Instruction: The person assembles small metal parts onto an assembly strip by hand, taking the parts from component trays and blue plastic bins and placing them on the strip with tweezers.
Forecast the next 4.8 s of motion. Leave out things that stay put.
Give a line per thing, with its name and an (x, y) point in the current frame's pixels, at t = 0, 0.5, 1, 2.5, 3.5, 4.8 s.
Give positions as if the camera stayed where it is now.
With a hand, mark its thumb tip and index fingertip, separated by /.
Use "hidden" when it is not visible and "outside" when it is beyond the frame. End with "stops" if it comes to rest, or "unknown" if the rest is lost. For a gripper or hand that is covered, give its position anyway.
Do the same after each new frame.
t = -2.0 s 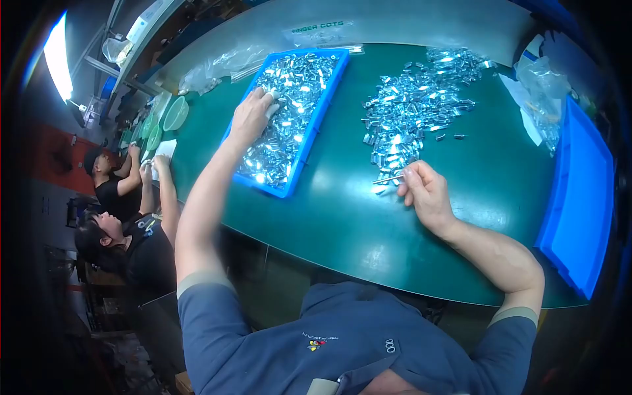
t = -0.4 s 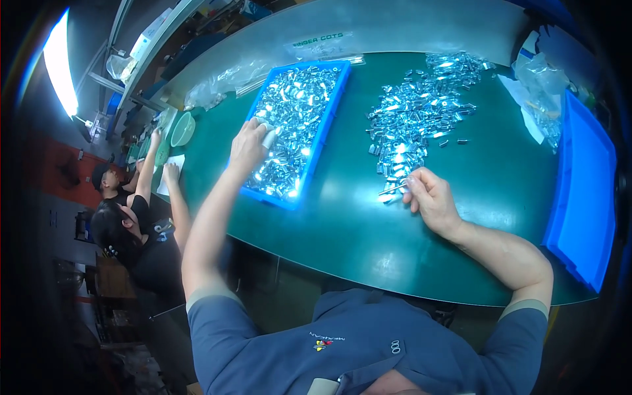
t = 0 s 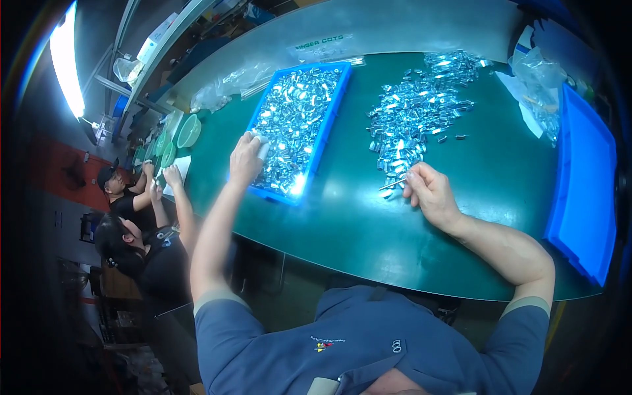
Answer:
thin metal rod tool: (393, 184) (390, 186) (378, 218) (501, 69) (491, 66) (480, 64)
pile of small shiny metal parts: (417, 111) (417, 111) (417, 111) (413, 131) (420, 126) (421, 131)
left hand: (267, 147)/(265, 142) (387, 139)/(392, 121) (466, 143)/(467, 124) (429, 62)/(424, 54) (429, 62)/(427, 53) (456, 66)/(453, 56)
right hand: (408, 173)/(406, 182) (393, 192)/(397, 197) (386, 213)/(396, 211) (507, 74)/(509, 73) (496, 71)/(497, 72) (485, 70)/(486, 70)

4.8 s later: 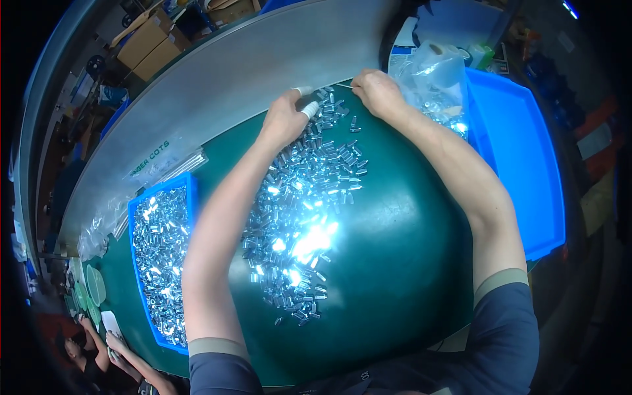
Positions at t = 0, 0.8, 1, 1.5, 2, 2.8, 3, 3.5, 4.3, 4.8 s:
thin metal rod tool: (345, 86) (320, 144) (323, 134) (364, 131) (374, 164) (318, 303) (300, 299) (299, 317) (306, 326) (322, 317)
pile of small shiny metal parts: (301, 197) (298, 211) stops
small shiny metal sleeve: hidden hidden hidden hidden hidden (279, 311) (277, 311) (280, 321) (302, 324) hidden
left hand: (316, 106)/(308, 92) (305, 152)/(303, 139) (289, 179)/(288, 161) (303, 331)/(300, 314) (290, 321)/(282, 309) (281, 317)/(275, 311) (278, 316)/(274, 312) (279, 323)/(275, 318) (303, 327)/(299, 319) (314, 323)/(307, 319)
right hand: (354, 91)/(354, 90) (335, 148)/(334, 147) (346, 138)/(347, 138) (373, 141)/(375, 139) (386, 171)/(388, 166) (330, 299)/(330, 294) (316, 302)/(316, 297) (314, 317)/(314, 313) (316, 325)/(315, 322) (316, 323)/(312, 310)

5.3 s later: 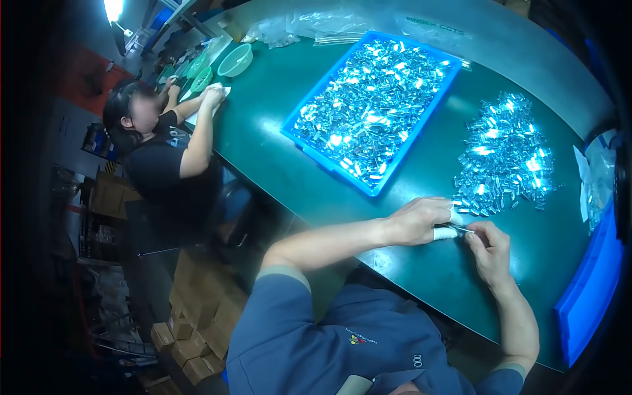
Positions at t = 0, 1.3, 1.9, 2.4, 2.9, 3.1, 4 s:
thin metal rod tool: (462, 229) (470, 206) (465, 211) (467, 214) (478, 201) (470, 206) (464, 216)
left hand: (452, 238)/(454, 226) (441, 205)/(450, 196) (448, 221)/(457, 213) (444, 207)/(452, 200) (432, 179)/(441, 167) (443, 202)/(449, 192) (449, 213)/(454, 205)
right hand: (468, 235)/(469, 235) (482, 215)/(477, 229) (471, 224)/(469, 227) (479, 220)/(474, 227) (493, 208)/(485, 217) (488, 211)/(482, 219) (475, 221)/(472, 231)

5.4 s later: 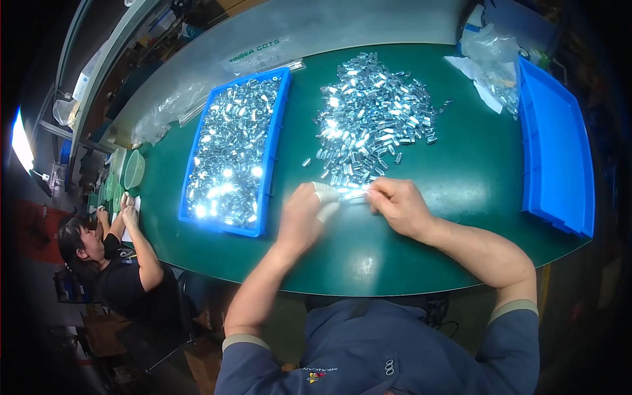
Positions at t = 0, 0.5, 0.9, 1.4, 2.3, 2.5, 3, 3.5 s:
small shiny metal sleeve: (306, 162) (306, 162) (308, 162) (331, 175) (338, 195) (333, 191) hidden hidden
left hand: (336, 205)/(334, 197) (280, 176)/(278, 169) (306, 170)/(302, 156) (323, 177)/(323, 164) (348, 198)/(346, 188) (329, 192)/(326, 184) (308, 175)/(302, 163) (328, 182)/(329, 168)

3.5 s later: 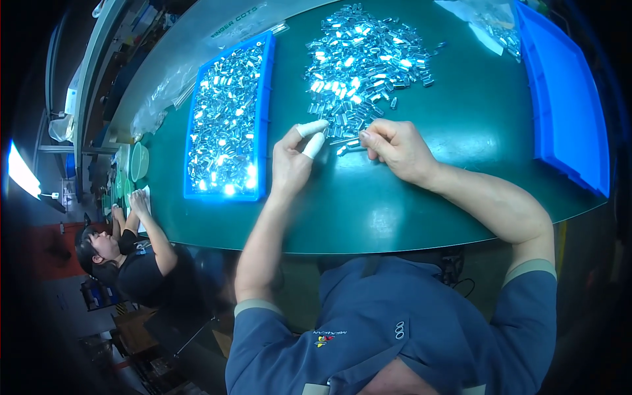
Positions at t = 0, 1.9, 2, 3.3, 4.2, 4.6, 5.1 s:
small shiny metal sleeve: (327, 130) (333, 135) (332, 136) (336, 150) hidden hidden hidden
small shiny metal sleeve: hidden hidden hidden hidden hidden (319, 134) (331, 144)
left hand: (322, 137)/(322, 123) (327, 149)/(325, 133) (330, 151)/(329, 135) (335, 157)/(331, 149) (318, 136)/(316, 120) (314, 139)/(311, 132) (325, 145)/(323, 136)

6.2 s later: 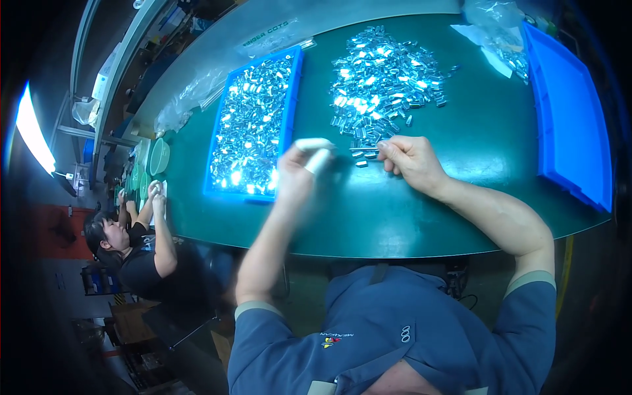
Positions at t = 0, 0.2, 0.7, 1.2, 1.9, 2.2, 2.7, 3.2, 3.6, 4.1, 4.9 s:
small shiny metal sleeve: hidden hidden hidden (345, 137) (354, 152) (355, 153) (357, 158) hidden hidden hidden hidden
small shiny metal sleeve: (361, 164) (361, 164) (361, 164) (361, 164) (361, 164) (361, 164) (361, 164) (361, 164) (358, 165) (348, 159) hidden
left hand: (326, 152)/(326, 142) (253, 120)/(251, 114) (338, 144)/(336, 126) (340, 143)/(338, 134) (347, 153)/(348, 146) (351, 156)/(353, 147) (353, 163)/(355, 153) (258, 135)/(252, 124) (356, 171)/(354, 164) (345, 164)/(341, 157) (302, 155)/(300, 150)

